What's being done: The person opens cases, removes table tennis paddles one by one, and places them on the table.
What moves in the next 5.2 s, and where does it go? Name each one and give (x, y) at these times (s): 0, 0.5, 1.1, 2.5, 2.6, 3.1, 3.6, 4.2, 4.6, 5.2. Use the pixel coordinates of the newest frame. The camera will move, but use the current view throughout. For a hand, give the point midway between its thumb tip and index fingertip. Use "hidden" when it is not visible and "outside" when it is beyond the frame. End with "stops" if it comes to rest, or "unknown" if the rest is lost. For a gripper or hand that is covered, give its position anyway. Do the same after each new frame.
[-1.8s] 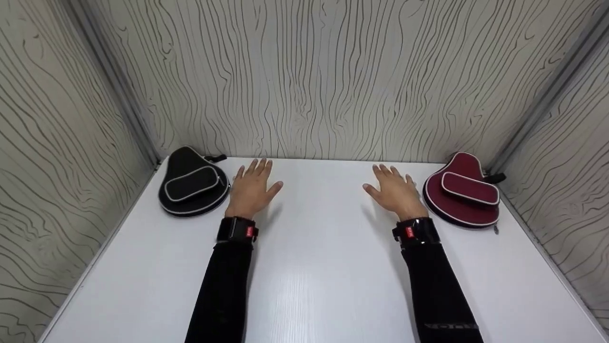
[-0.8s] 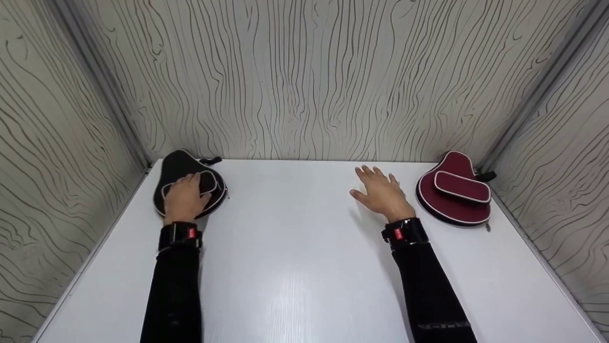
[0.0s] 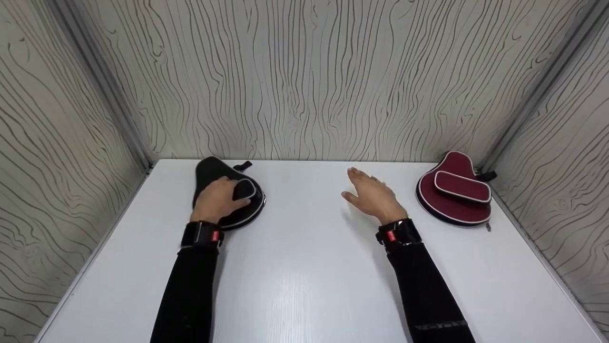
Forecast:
black paddle case with white piping: (227, 194) (249, 200) (269, 208) (281, 216) (281, 216) (276, 213) (269, 207) (272, 206) (285, 209) (299, 211)
left hand: (250, 200) (272, 207) (291, 217) (302, 225) (301, 224) (291, 222) (285, 213) (292, 215) (303, 220) (307, 215)
right hand: (354, 190) (346, 195) (328, 219) (334, 240) (335, 240) (332, 234) (322, 238) (326, 231) (341, 218) (356, 212)

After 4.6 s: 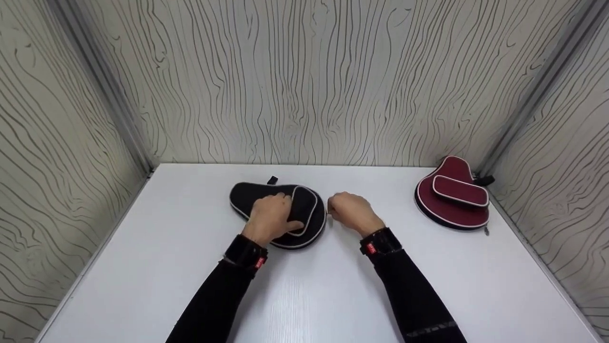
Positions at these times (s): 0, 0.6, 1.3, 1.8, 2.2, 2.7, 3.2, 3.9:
black paddle case with white piping: (285, 212) (298, 214) (298, 214) (297, 212) (293, 208) (288, 203) stops
left hand: (302, 223) (306, 218) (299, 224) (298, 222) (295, 219) (291, 214) stops
right hand: (340, 222) (355, 216) (353, 219) (353, 219) (350, 219) (344, 222) (339, 225) (342, 230)

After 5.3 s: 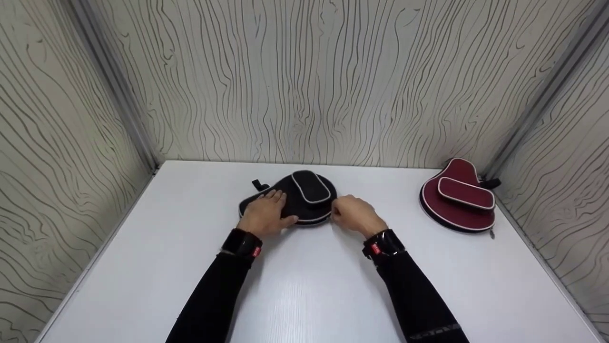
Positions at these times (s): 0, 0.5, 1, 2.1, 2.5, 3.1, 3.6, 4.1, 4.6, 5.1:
black paddle case with white piping: (294, 200) (309, 204) (319, 214) (333, 228) (330, 227) (320, 220) (316, 216) (310, 213) (306, 210) (298, 205)
left hand: (298, 214) (312, 224) (327, 241) (351, 267) (350, 263) (343, 254) (340, 249) (336, 245) unknown
right hand: (345, 227) (362, 218) (375, 215) (371, 212) (369, 212) (361, 214) (357, 215) (352, 218) (348, 219) (343, 223)

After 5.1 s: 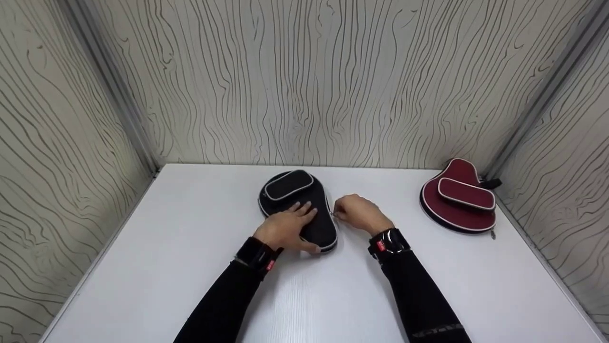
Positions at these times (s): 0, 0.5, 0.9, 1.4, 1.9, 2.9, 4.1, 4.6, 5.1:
black paddle case with white piping: (298, 207) (290, 203) (283, 201) (275, 198) (274, 198) (272, 204) stops
left hand: (325, 238) (318, 232) (312, 228) unknown
right hand: (343, 224) (339, 227) (336, 230) (330, 234) (327, 242) (341, 228) (345, 238) (341, 242) (330, 248)

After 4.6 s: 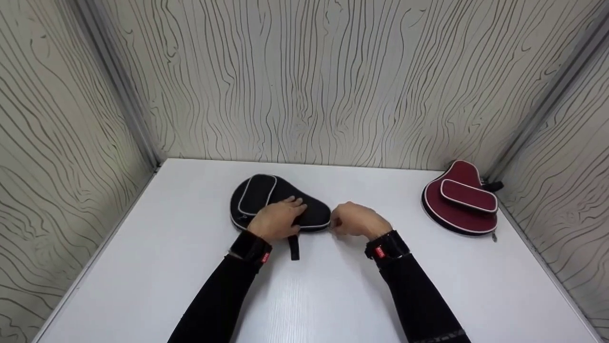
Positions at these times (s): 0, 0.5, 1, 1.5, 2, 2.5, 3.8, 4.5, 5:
black paddle case with white piping: (274, 206) (274, 205) (273, 205) (277, 205) (304, 217) (317, 228) (314, 230) (326, 215) (334, 213)
left hand: (310, 225) (309, 224) (309, 225) (311, 229) (330, 254) (340, 268) (338, 275) (332, 251) (320, 237)
right hand: (342, 241) (332, 247) (328, 245) (345, 218) (357, 213) (365, 211) (359, 228) (372, 223) (387, 223)

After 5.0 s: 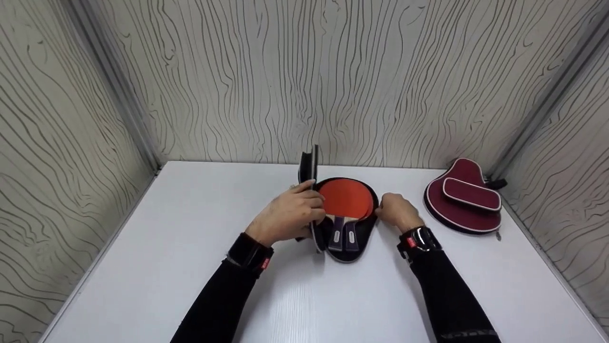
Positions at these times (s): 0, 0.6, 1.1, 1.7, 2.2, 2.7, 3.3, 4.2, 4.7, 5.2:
black paddle case with white piping: (335, 213) (326, 212) stops
red table tennis paddle: (343, 206) (343, 206) (343, 206) (343, 206) (350, 205) (351, 204) (348, 198) (337, 180) (307, 168) (282, 162)
left hand: (321, 238) (317, 245) (320, 248) (340, 241) (358, 249) (359, 246) (350, 232) (327, 200) (299, 190) (273, 186)
right hand: (389, 223) (393, 221) (382, 238) (381, 239) (381, 239) (381, 239) (384, 240) (378, 246) stops

